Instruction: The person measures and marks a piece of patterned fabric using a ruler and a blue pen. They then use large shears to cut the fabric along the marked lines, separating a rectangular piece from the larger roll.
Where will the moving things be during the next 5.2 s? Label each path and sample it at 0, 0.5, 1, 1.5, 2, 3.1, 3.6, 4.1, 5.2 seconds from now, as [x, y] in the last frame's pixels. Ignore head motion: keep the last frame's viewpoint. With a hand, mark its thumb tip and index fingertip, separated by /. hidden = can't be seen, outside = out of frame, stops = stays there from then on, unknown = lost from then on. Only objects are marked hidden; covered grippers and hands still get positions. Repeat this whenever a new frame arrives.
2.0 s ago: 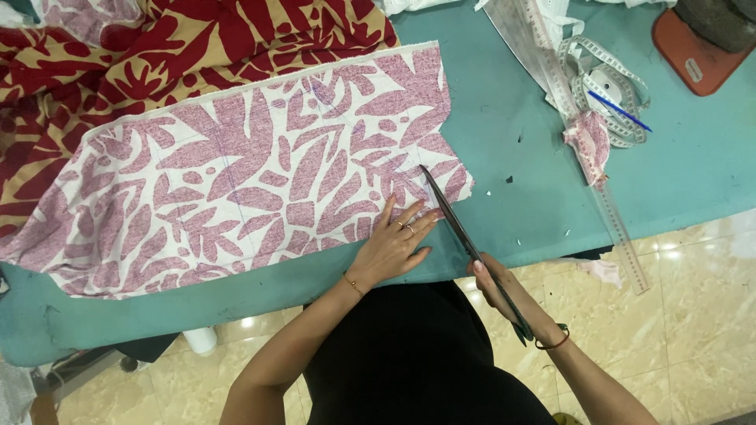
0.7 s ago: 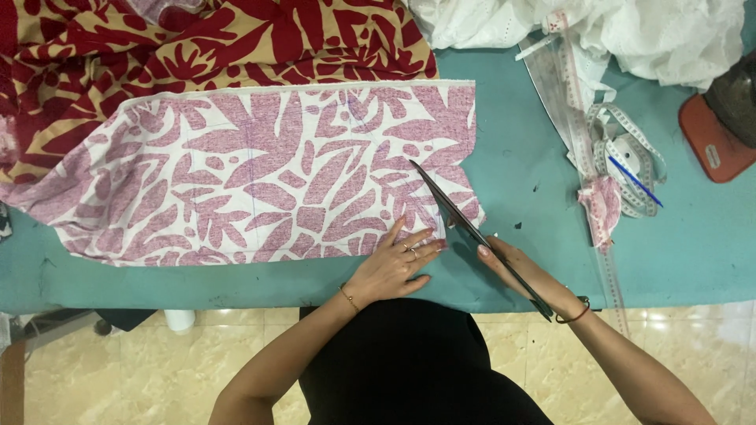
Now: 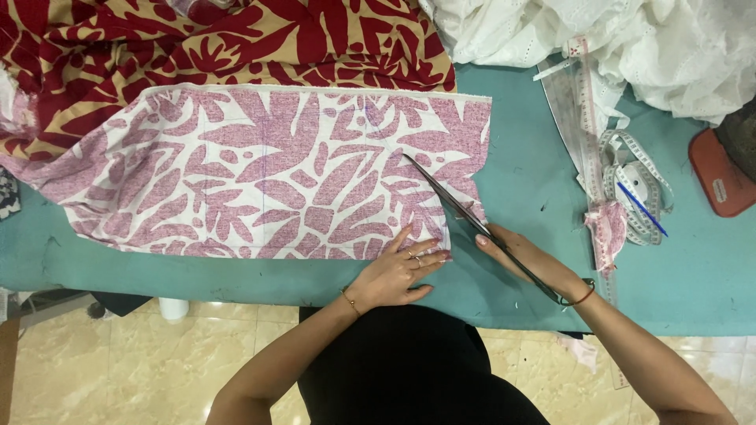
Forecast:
large black shears: [478, 226] [468, 214] [452, 201] [441, 206] [420, 197] [396, 184] [425, 172] [436, 84] [388, 82]
left hand: [431, 289]/[445, 260] [430, 290]/[443, 261] [429, 288]/[441, 259] [382, 185]/[379, 169] [369, 166]/[355, 128] [373, 168]/[350, 125] [358, 131]/[327, 92] [384, 139]/[340, 109] [388, 142]/[345, 109]
right hand: [478, 239]/[481, 244] [464, 225]/[472, 230] [448, 216]/[461, 224] [435, 219]/[445, 229] [409, 211]/[428, 231] [393, 190]/[400, 219] [432, 180]/[423, 198] [448, 97]/[442, 82] [397, 93]/[404, 92]

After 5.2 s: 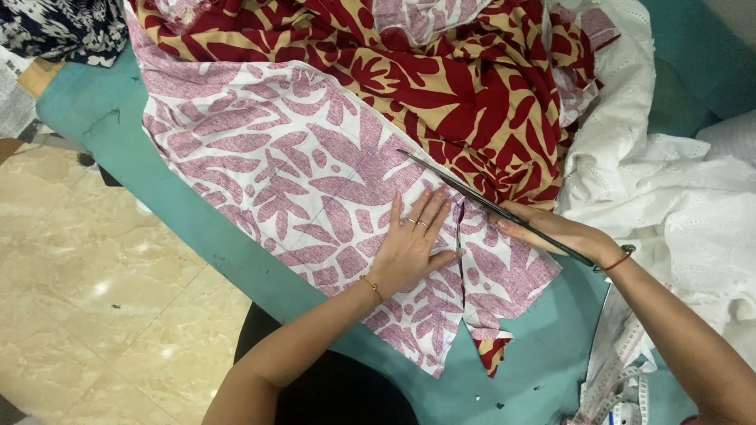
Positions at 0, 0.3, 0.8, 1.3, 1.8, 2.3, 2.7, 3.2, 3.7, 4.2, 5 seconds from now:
large black shears: [494, 208] [496, 206] [470, 186] [442, 170] [433, 163] [429, 160] [440, 162] [428, 314] [238, 346] [169, 389] [146, 332]
left hand: [458, 256]/[445, 201] [460, 256]/[448, 200] [461, 255]/[448, 201] [462, 255]/[449, 201] [463, 255]/[450, 201] [463, 253]/[449, 198] [461, 248]/[454, 199] [269, 267]/[260, 221] [184, 249]/[205, 240] [183, 244]/[189, 239] [188, 229]/[197, 226]
right hand: [498, 229]/[497, 220] [500, 222]/[503, 206] [471, 205]/[475, 200] [445, 187]/[453, 172] [434, 181]/[447, 166] [427, 176]/[444, 164] [430, 182]/[445, 172] [430, 356]/[425, 345] [221, 383]/[242, 343] outside/[185, 376] [119, 356]/[170, 322]

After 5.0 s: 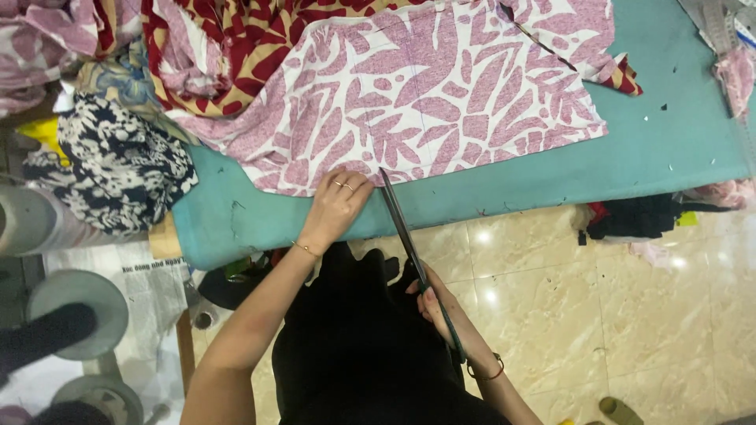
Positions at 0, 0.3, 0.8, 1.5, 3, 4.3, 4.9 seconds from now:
large black shears: [419, 270] [404, 257] [402, 251] [393, 212] [379, 160] [405, 172] [458, 248]
left hand: [365, 195]/[369, 185] [366, 201]/[372, 191] [371, 195]/[370, 191] [368, 194]/[368, 189] [348, 98]/[347, 61] [351, 98]/[347, 62] [341, 182]/[344, 165]
right hand: [430, 287]/[418, 260] [406, 275]/[408, 248] [403, 267]/[394, 254] [395, 222]/[385, 218] [373, 167]/[376, 189] [407, 186]/[388, 197] [468, 255]/[440, 250]

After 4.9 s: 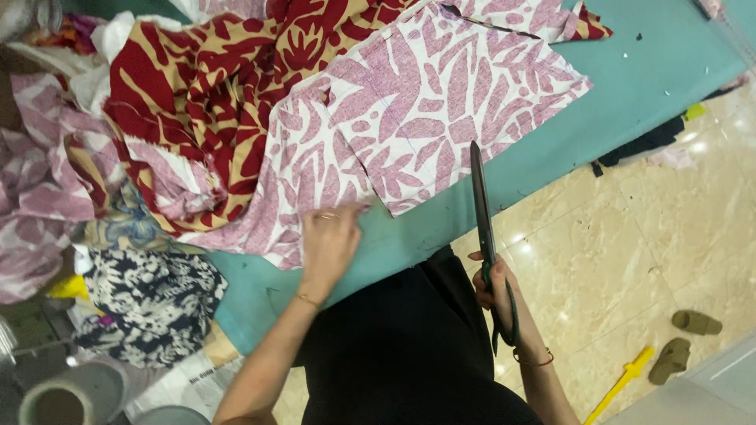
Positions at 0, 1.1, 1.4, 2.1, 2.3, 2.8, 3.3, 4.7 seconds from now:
large black shears: [488, 254] [487, 232] [474, 243] [469, 248] [471, 247] [477, 255] [477, 277] [459, 286]
large red and pink leaf-print fabric: [272, 100] [246, 140] [247, 117] [246, 116] [248, 114] [250, 124] stops
left hand: [354, 225]/[351, 208] [342, 128]/[335, 101] [344, 119]/[336, 92] [381, 147]/[369, 112] [384, 154]/[353, 107] [355, 121]/[346, 85] [392, 195]/[387, 164] [405, 241]/[407, 223]
right hand: [500, 259]/[470, 258] [489, 266]/[482, 217] [479, 276]/[473, 223] [476, 285]/[478, 236] [477, 286]/[479, 237] [480, 288]/[483, 241] [489, 302]/[478, 264] [473, 313]/[464, 286]

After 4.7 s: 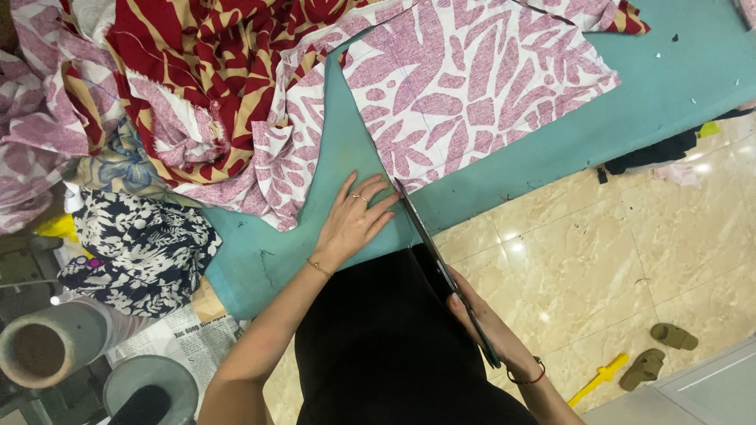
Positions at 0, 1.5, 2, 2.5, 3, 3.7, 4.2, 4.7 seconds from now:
large black shears: [443, 267] [440, 252] [433, 240] [428, 226] [426, 217] [415, 197] [410, 193] [407, 181]
left hand: [391, 215]/[395, 197] [396, 195]/[390, 195] stops
right hand: [454, 295]/[448, 268] [447, 272]/[436, 249] [441, 259]/[429, 242] [435, 245]/[420, 232] [435, 235]/[420, 224] [423, 216]/[407, 217] [417, 206]/[405, 211] [412, 193]/[400, 206]

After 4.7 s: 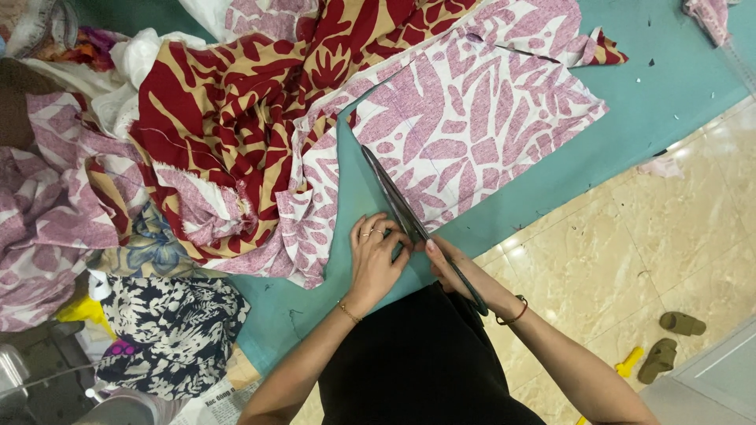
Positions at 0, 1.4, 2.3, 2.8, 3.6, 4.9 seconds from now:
large black shears: [421, 230] [568, 254] [641, 180] [619, 119] [654, 59] [640, 45]
thin fabric trimming: [410, 240] [390, 177] [390, 177] [390, 177] hidden hidden
left hand: [408, 248]/[405, 246] [509, 200]/[501, 160] [589, 165]/[578, 125] [614, 146]/[602, 106] [596, 106]/[575, 93] [592, 101]/[581, 87]
right hand: [429, 243]/[416, 252] [598, 276]/[547, 261] [659, 199]/[627, 186] [640, 132]/[613, 130] [686, 62]/[644, 62] [680, 40]/[625, 51]

